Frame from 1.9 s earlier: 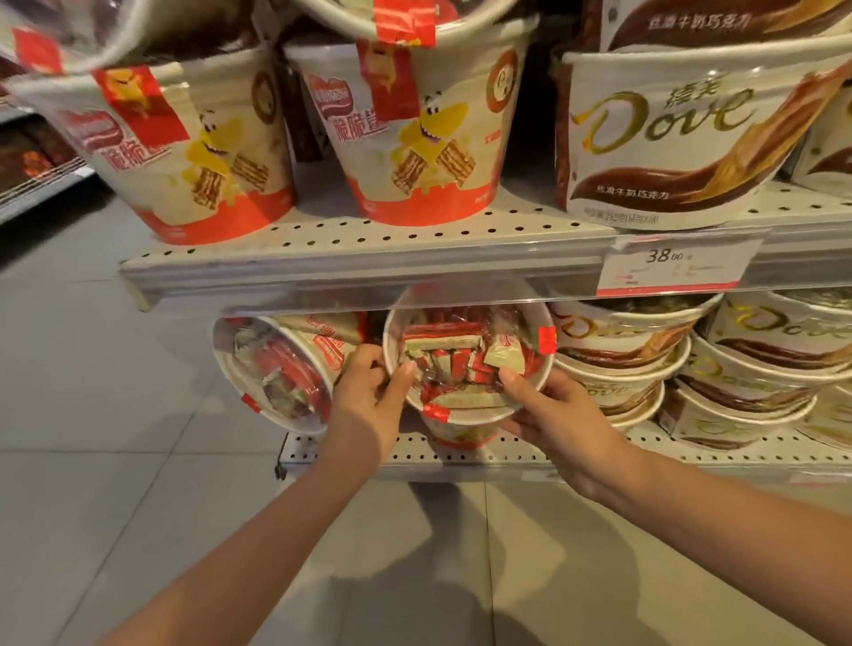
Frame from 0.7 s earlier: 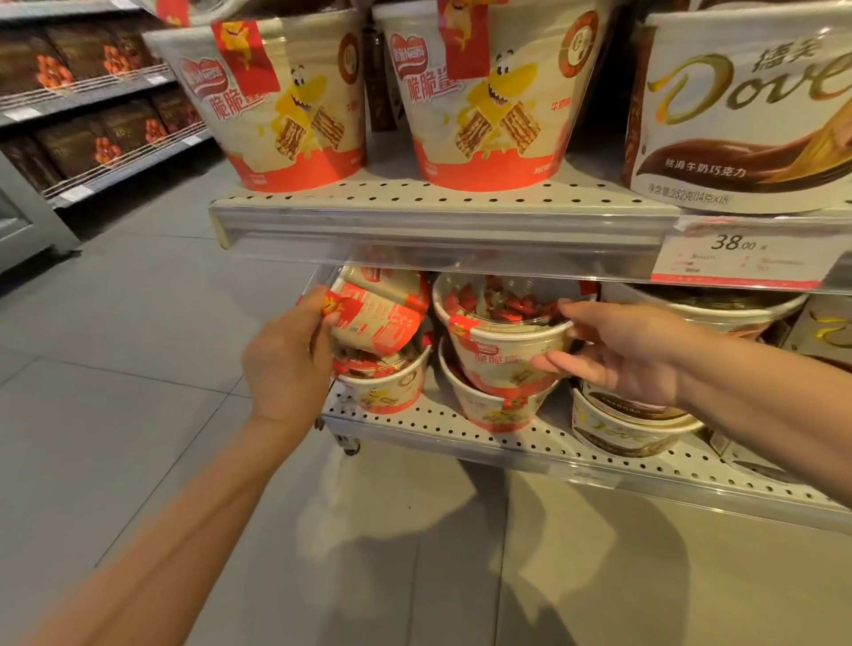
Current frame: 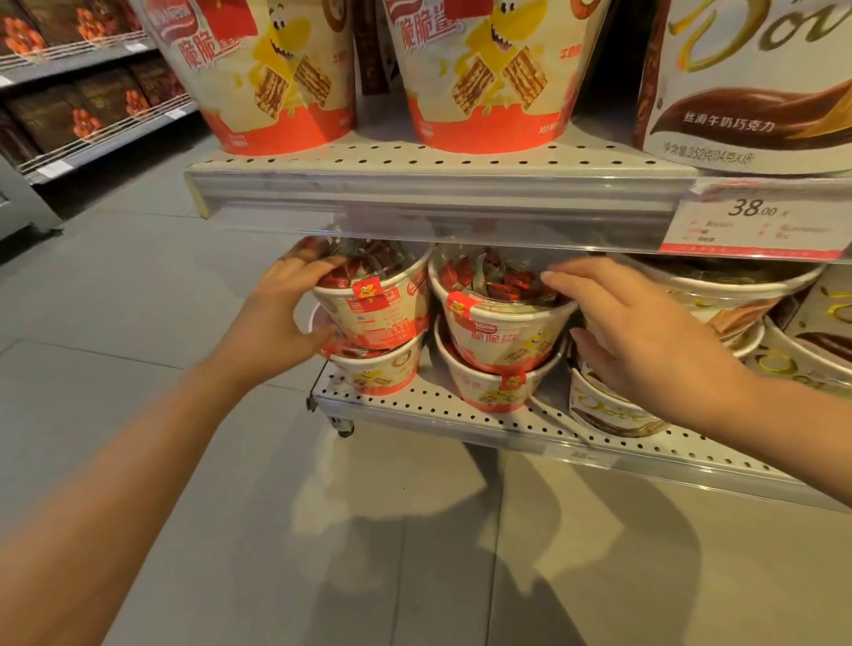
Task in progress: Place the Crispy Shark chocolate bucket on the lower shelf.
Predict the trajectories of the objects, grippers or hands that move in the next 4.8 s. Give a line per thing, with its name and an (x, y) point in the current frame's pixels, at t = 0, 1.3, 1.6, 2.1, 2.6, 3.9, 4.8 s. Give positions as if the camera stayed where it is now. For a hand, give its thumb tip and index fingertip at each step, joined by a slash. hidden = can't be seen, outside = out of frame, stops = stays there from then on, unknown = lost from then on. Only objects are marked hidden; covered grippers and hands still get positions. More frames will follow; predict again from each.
cream and red Crispy Shark bucket: (501, 314) (492, 310) (492, 310) (504, 305) (508, 305) stops
cream and red Crispy Shark bucket: (375, 296) (361, 298) (355, 295) stops
cream and red Crispy Shark bucket: (379, 365) (379, 365) (379, 365) (376, 366) (370, 369) (374, 382) (374, 382)
left hand: (339, 325)/(341, 259) (351, 322)/(359, 262) (356, 338)/(281, 261) (398, 366)/(325, 317) (405, 364)/(328, 326) (386, 336)/(314, 271) (389, 336)/(320, 283)
right hand: (579, 326)/(552, 274) (526, 324)/(498, 273) (536, 337)/(520, 279) (477, 416)/(542, 358) (463, 386)/(537, 335) (470, 344)/(544, 290) (480, 346)/(549, 290)

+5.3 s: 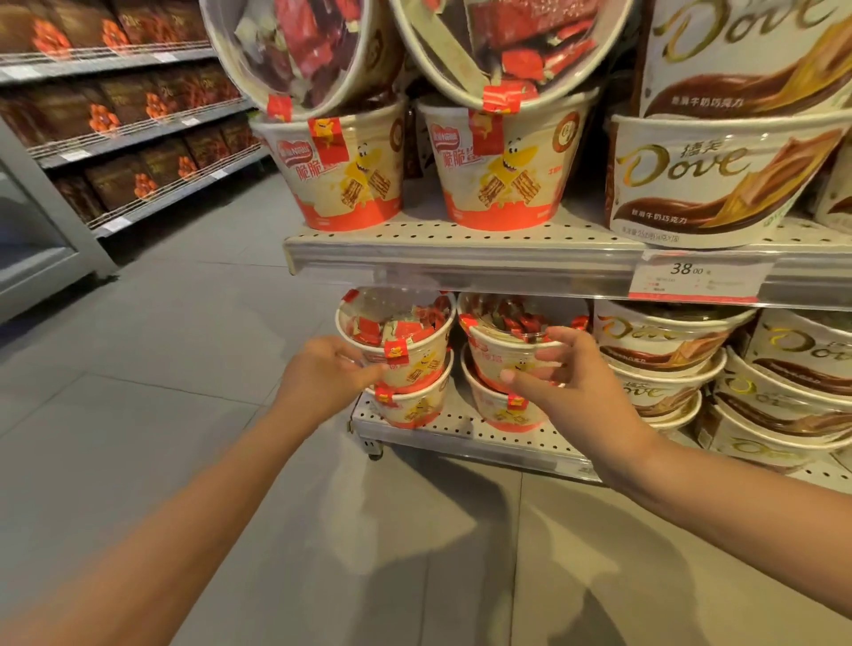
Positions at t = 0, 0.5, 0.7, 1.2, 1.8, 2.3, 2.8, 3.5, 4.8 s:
cream and red Crispy Shark bucket: (304, 51) (304, 51) (321, 61) (336, 58) (338, 42) (355, 79) (349, 72) (360, 84) (321, 81)
cream and red Crispy Shark bucket: (513, 47) (513, 47) (540, 56) (535, 66) (513, 45) (509, 63) (511, 67) (540, 77) (538, 70)
cream and red Crispy Shark bucket: (506, 162) (506, 162) (506, 162) (506, 162) (506, 162) (506, 162) (506, 162) (506, 162) (480, 155)
left hand: (393, 365)/(370, 361) (354, 57)/(292, 18) (377, 101)/outside (325, 103)/outside (301, 13)/outside outside (331, 10)/outside (366, 72)/(260, 21) (345, 118)/(226, 47)
right hand: (498, 368)/(535, 319) (437, 88)/outside (437, 106)/outside (443, 98)/outside (493, 13)/outside outside (478, 14)/outside (444, 73)/(596, 8) (433, 109)/(618, 6)

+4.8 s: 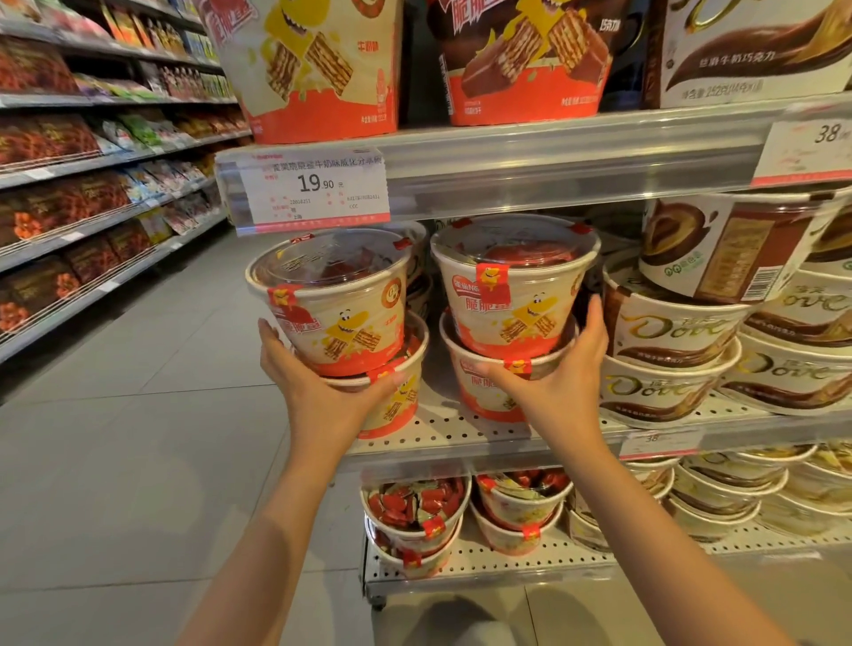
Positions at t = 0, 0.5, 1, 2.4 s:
cream and red Crispy Shark bucket: (335, 301) (335, 300) (349, 300) (361, 300)
cream and red Crispy Shark bucket: (375, 393) (369, 385) (377, 384) (407, 387)
left hand: (403, 373)/(273, 311) (414, 409)/(321, 355) (425, 412)/(329, 357) (417, 340)/(314, 296)
right hand: (477, 364)/(592, 293) (484, 402)/(553, 339) (482, 411)/(560, 351) (497, 347)/(568, 281)

